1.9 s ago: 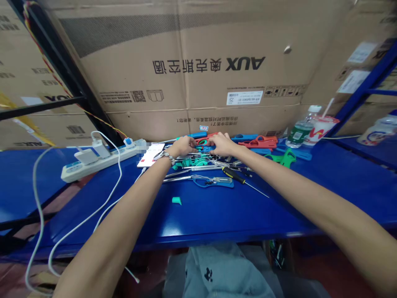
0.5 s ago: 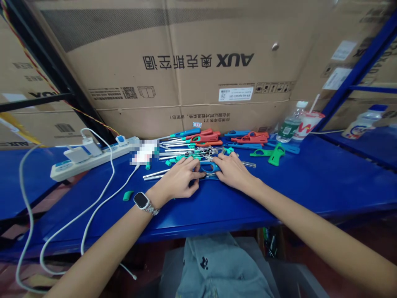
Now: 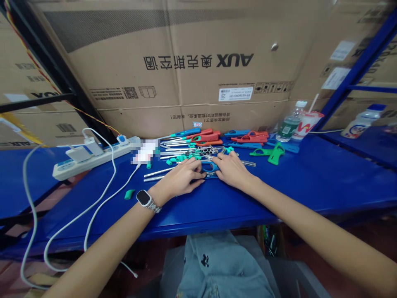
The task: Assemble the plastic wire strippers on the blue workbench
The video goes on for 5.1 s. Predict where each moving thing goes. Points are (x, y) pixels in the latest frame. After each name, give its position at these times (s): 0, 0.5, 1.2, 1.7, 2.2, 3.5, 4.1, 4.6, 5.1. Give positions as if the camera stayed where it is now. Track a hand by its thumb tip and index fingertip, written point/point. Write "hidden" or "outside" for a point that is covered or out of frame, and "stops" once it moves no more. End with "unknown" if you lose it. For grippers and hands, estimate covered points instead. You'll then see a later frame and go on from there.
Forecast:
blue tool body with metal tube: (208, 176) (195, 177) (191, 176) (192, 176) (191, 177) (191, 176) (193, 177) (193, 177) (194, 166)
blue plastic handle cover: (209, 166) (210, 162) (200, 170) (201, 174) (200, 174) (200, 174) (201, 174) (199, 175) (200, 167)
left hand: (204, 180)/(206, 180) (190, 161)/(191, 162) (183, 175)/(186, 173) (179, 174)/(184, 173) (175, 174)/(182, 174) (180, 175)/(187, 166) (187, 177)/(190, 174) (183, 176)/(188, 176) (180, 159)/(183, 154)
right hand: (218, 168)/(213, 164) (203, 170)/(207, 156) (198, 175)/(200, 169) (200, 180)/(201, 172) (201, 179)/(202, 172) (197, 181)/(196, 173) (195, 181)/(196, 173) (193, 181)/(194, 173) (196, 172)/(198, 168)

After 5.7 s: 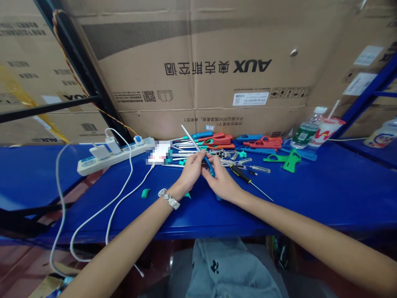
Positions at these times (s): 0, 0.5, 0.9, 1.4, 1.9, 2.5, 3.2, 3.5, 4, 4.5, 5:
blue tool body with metal tube: (206, 161) (170, 156) (175, 151) (201, 164) (203, 164) (207, 162) (211, 149) (212, 157) (205, 180) stops
blue plastic handle cover: (210, 169) (166, 176) hidden hidden hidden hidden hidden (223, 175) (217, 179) (220, 179) (220, 179)
green plastic collar cap: (188, 195) (188, 195) (194, 175) (238, 140) (233, 145) (206, 161) (210, 149) (205, 150) (195, 182) stops
left hand: (206, 148)/(210, 158) (183, 135)/(184, 143) (187, 145)/(184, 156) (203, 164)/(199, 169) (203, 164)/(197, 170) (203, 169)/(207, 153) (220, 150)/(219, 149) (204, 138)/(213, 150) (192, 162)/(182, 184) (218, 149)/(205, 163) (205, 150)/(199, 163)
right hand: (200, 169)/(203, 163) (193, 190)/(195, 185) (192, 177)/(194, 176) (240, 134)/(240, 140) (233, 139)/(233, 143) (203, 163)/(208, 163) (217, 157)/(220, 158) (207, 167)/(204, 161) (213, 185)/(211, 177) (226, 164)/(224, 164) (213, 186)/(216, 180)

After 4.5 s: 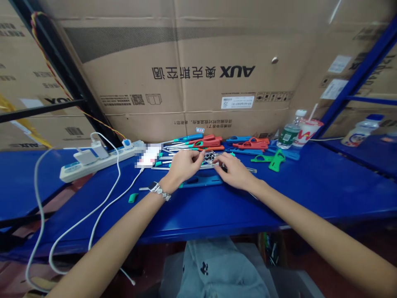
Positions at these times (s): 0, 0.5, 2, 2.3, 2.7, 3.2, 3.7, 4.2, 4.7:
blue tool body with metal tube: (195, 182) (195, 182) (205, 170) (206, 168) (214, 178) (206, 173) (201, 187) (199, 184) (195, 183)
blue plastic handle cover: (207, 180) (207, 180) (218, 191) (219, 187) (232, 193) (222, 184) (208, 190) (206, 184) (201, 184)
green plastic collar cap: (182, 185) (182, 185) (199, 160) (200, 161) (155, 137) (172, 166) hidden hidden hidden
left hand: (206, 152)/(193, 166) (193, 153)/(188, 166) (195, 146)/(198, 154) (202, 152)/(200, 161) (152, 126)/(160, 138) (177, 167)/(176, 166) (199, 192)/(196, 172) (195, 184)/(195, 182) (193, 185)/(192, 183)
right hand: (214, 166)/(212, 166) (202, 188)/(205, 182) (194, 156)/(196, 165) (198, 154)/(199, 169) (202, 169)/(207, 177) (191, 164)/(195, 171) (193, 178)/(191, 180) (201, 192)/(201, 185) (199, 192)/(197, 183)

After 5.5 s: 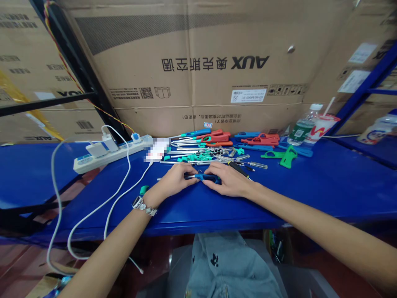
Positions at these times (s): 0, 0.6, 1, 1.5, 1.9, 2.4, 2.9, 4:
blue plastic handle cover: (210, 176) (213, 156) (221, 155) hidden hidden hidden hidden hidden
small green trigger piece: hidden hidden hidden hidden (203, 153) (207, 154) (207, 155) (205, 176)
left hand: (200, 179)/(199, 179) (202, 186)/(199, 175) (207, 170)/(206, 170) (197, 158)/(196, 162) (192, 158)/(192, 162) (210, 164)/(207, 154) (205, 155)/(206, 159) (203, 174)/(206, 174)
right hand: (205, 182)/(204, 179) (213, 158)/(207, 156) (215, 159)/(213, 154) (212, 155)/(210, 156) (205, 152)/(204, 155) (206, 151)/(209, 157) (208, 155)/(212, 159) (216, 177)/(212, 166)

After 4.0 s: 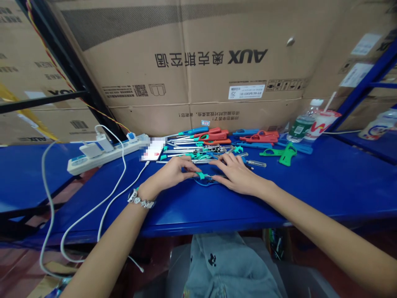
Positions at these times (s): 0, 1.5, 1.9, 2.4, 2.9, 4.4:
left hand: (200, 174)/(202, 174) (203, 179)/(205, 179) (202, 184)/(202, 188) (203, 183)/(200, 188) (202, 182)/(199, 188) (204, 182)/(204, 170)
right hand: (213, 177)/(209, 165) (213, 176)/(206, 174) (204, 180)/(206, 177) (205, 177)/(208, 177) (206, 176)/(207, 179) (207, 187)/(203, 174)

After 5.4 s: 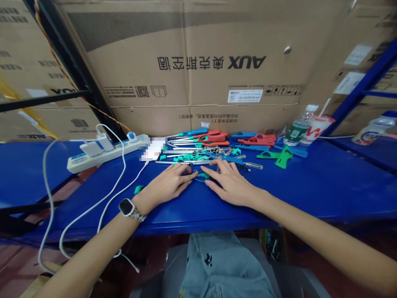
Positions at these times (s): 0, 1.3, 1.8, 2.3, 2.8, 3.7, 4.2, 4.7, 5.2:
blue tool body with metal tube: (200, 177) (197, 178) (197, 178) (198, 178) (197, 177) (199, 155) (187, 151) (186, 155) (188, 156)
blue plastic handle cover: (234, 161) (208, 174) (206, 174) (207, 177) (206, 176) (207, 160) (188, 169) hidden hidden
small green trigger piece: (203, 175) (201, 177) (201, 178) (202, 178) (203, 177) (203, 159) hidden hidden hidden
left hand: (191, 181)/(201, 175) (182, 158)/(190, 163) (186, 161)/(192, 166) (205, 185)/(202, 174) (205, 185)/(200, 177) (195, 148)/(192, 165) (202, 128)/(191, 143) (194, 155)/(187, 164) (192, 156)/(188, 165)
right hand: (206, 184)/(201, 170) (207, 182)/(198, 173) (206, 183)/(199, 174) (205, 184)/(198, 177) (206, 176)/(206, 172) (208, 156)/(212, 170) (210, 158)/(211, 173) (201, 157)/(201, 158) (198, 156)/(202, 156)

